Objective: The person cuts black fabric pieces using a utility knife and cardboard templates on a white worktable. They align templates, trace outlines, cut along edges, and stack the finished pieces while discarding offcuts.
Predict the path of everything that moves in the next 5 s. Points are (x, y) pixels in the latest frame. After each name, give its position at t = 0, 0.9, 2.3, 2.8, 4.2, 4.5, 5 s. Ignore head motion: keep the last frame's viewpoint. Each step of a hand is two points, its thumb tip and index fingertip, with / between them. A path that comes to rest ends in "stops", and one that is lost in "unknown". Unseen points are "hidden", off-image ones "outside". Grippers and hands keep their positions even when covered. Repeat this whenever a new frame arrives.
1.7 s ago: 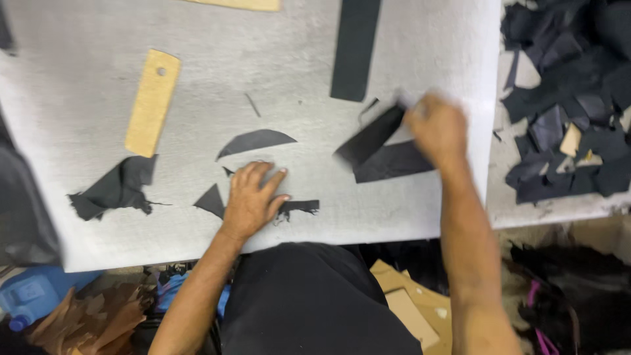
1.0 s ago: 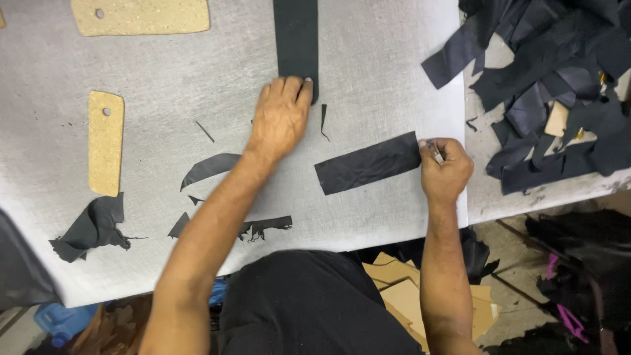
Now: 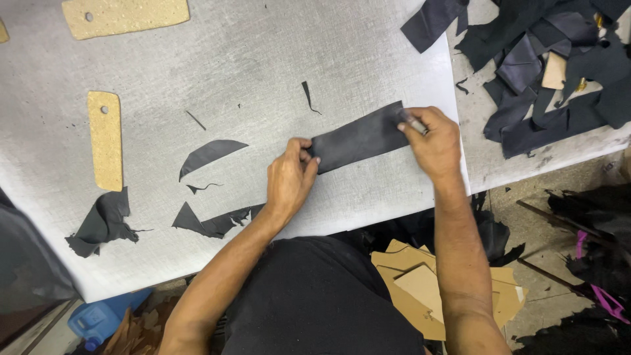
utility knife: (415, 123) outside hidden outside stops
matte black fabric rectangle: (360, 138) outside outside stops
large black fabric offcut: (103, 225) (103, 225) (101, 206) hidden hidden hidden hidden
long ragged black offcut: (219, 223) (219, 223) (230, 234) (213, 262) hidden hidden hidden
large black sleeve panels: hidden hidden hidden hidden hidden (80, 176) (121, 192)
left hand: (318, 153)/(309, 137) outside (58, 228)/(54, 228) (188, 223)/(196, 209) unknown
right hand: (402, 119)/(409, 108) outside (285, 244)/(286, 243) (201, 250)/(205, 240) (173, 243)/(166, 209) (274, 265)/(277, 259) (153, 248)/(149, 241)

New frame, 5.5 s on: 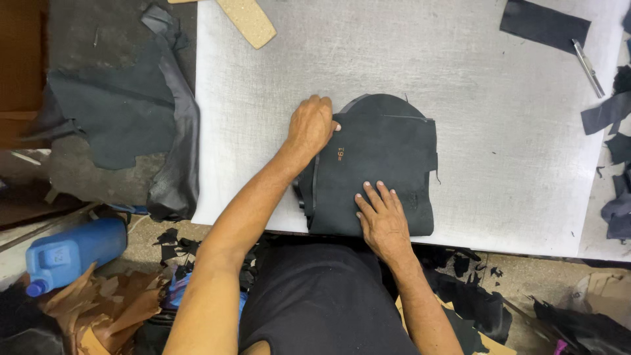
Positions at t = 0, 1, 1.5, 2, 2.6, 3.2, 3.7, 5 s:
matte black fabric rectangle: (544, 26) (544, 26) (544, 26) (544, 26) (544, 26) (544, 26) (550, 9) (407, 176)
large black sleeve panels: (371, 166) (376, 166) (371, 189) outside (355, 90) (343, 91) stops
left hand: (338, 125)/(326, 114) (341, 133)/(338, 126) (335, 141)/(343, 134) unknown
right hand: (360, 214)/(358, 196) (370, 200)/(372, 175) (431, 149)/(426, 154) (582, 9)/(570, 21) (426, 204)/(417, 191) (432, 187)/(435, 164) (565, 22)/(582, 26) (426, 164)/(437, 146)

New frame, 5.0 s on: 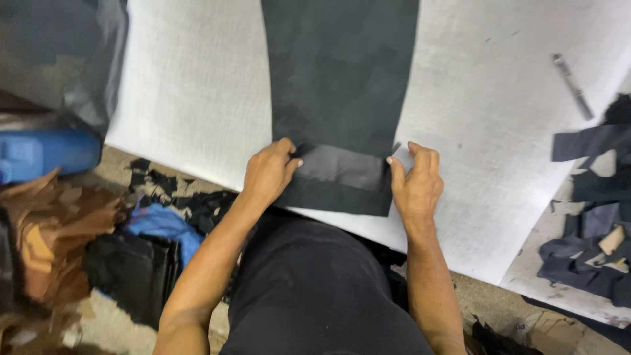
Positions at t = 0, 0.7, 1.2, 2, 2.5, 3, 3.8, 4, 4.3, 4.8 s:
matte black fabric rectangle: (341, 167) hidden hidden hidden hidden hidden (414, 137) (414, 137) hidden hidden
stack of black fabric panels: outside outside outside outside outside outside outside (471, 24) (389, 123) (378, 136)
left hand: (301, 158)/(292, 149) (412, 91)/(411, 50) outside outside outside outside outside (500, 11)/outside (403, 154)/(415, 109) (421, 166)/(428, 117)
right hand: (385, 161)/(403, 145) outside outside outside outside outside (494, 2)/outside (462, 46)/(460, 38) (514, 136)/(519, 130) (504, 198)/(511, 195)

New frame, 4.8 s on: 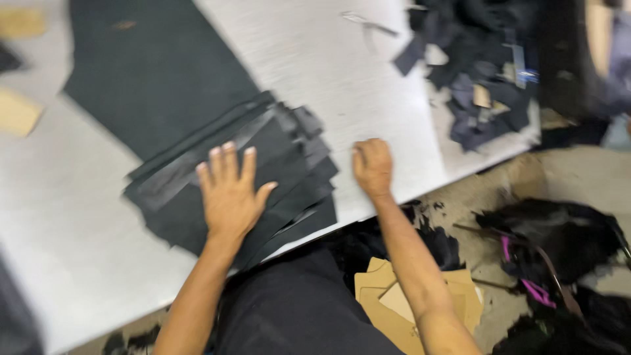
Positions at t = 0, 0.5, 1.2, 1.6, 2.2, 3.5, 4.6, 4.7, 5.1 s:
pair of black fabric strips: hidden hidden (540, 137) (525, 122) (489, 124) (485, 103) stops
bunch of small black fabric pieces: hidden hidden hidden hidden hidden (436, 162) (443, 174) (446, 176) (458, 173)
small folded black fabric piece: hidden hidden hidden hidden hidden (517, 107) (451, 173) (452, 171) (477, 170)
left hand: (279, 184)/(251, 146) (276, 186)/(254, 150) (386, 166)/(382, 138) (461, 168)/(473, 136) (444, 134)/(441, 110) (432, 160)/(426, 161) (441, 173)/(438, 172) (444, 176)/(441, 174) (462, 180)/(473, 173)
right hand: (358, 152)/(360, 148) (370, 164)/(373, 157) (525, 150)/(526, 141) (469, 161)/(467, 153) (511, 154)/(520, 145) (506, 118)/(508, 111) (469, 186)/(477, 166) (470, 183)/(476, 168) (477, 171)/(479, 163)

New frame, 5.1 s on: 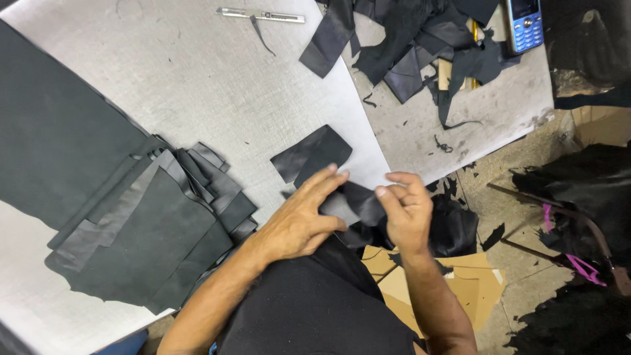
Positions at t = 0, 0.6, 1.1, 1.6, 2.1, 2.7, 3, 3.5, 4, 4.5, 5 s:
glossy black fabric strip: (326, 44) (326, 44) (326, 44) (326, 44) (317, 41) (274, 111) (264, 121) hidden hidden hidden hidden
bunch of small black fabric pieces: (340, 209) (307, 201) (319, 212) (313, 211) (291, 186) (275, 171) (266, 170) (272, 184) (296, 198) (312, 203) (309, 211)
small folded black fabric piece: (405, 77) (405, 77) (372, 130) (362, 130) hidden hidden hidden hidden hidden hidden hidden
short black fabric strip: hidden hidden hidden hidden hidden outside (318, 57) hidden hidden hidden hidden
long wide black fabric piece: hidden hidden hidden hidden hidden hidden hidden (410, 76) (389, 121) (384, 148) (410, 147)
left hand: (327, 228)/(335, 223) (288, 204)/(297, 188) (302, 212)/(322, 197) (297, 202)/(314, 200) (265, 179)/(279, 169) (247, 168)/(264, 155) (242, 168)/(257, 154) (248, 193)/(270, 190) (277, 202)/(293, 190) (291, 212)/(308, 208) (278, 210)/(303, 205)
right hand: (381, 193)/(388, 179) (402, 121)/(408, 115) (396, 141)/(401, 129) (365, 148)/(371, 135) (314, 76)/(311, 57) (312, 5)/outside (296, 94)/(288, 87) (391, 101)/(391, 88) (387, 170)/(384, 164) (395, 151)/(405, 132) (480, 44)/(493, 27)

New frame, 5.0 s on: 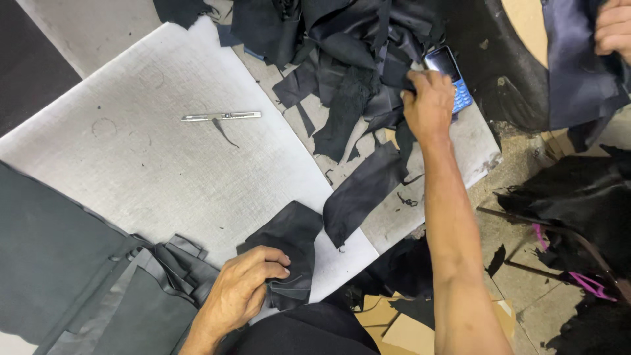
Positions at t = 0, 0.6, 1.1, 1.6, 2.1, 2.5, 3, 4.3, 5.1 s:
bunch of small black fabric pieces: (288, 274) (306, 269) (300, 267) (253, 278) (288, 286) (317, 290) (311, 301) outside hidden
small curled black fabric piece: hidden hidden (376, 110) (343, 209) (320, 187) (321, 200) hidden hidden hidden
left hand: (260, 279)/(280, 271) (274, 277)/(295, 268) (274, 272)/(291, 262) (235, 281)/(236, 277) (258, 296)/(270, 278) (285, 298)/(305, 289) (283, 313)/(294, 303) outside (163, 338)/(147, 327)
right hand: (411, 89)/(417, 75) (398, 179)/(409, 184) (371, 111)/(380, 104) (372, 195)/(383, 199) (320, 165)/(325, 155) (352, 237)/(354, 233) (321, 304)/(309, 273) (323, 228)/(325, 220) (390, 102)/(405, 102)

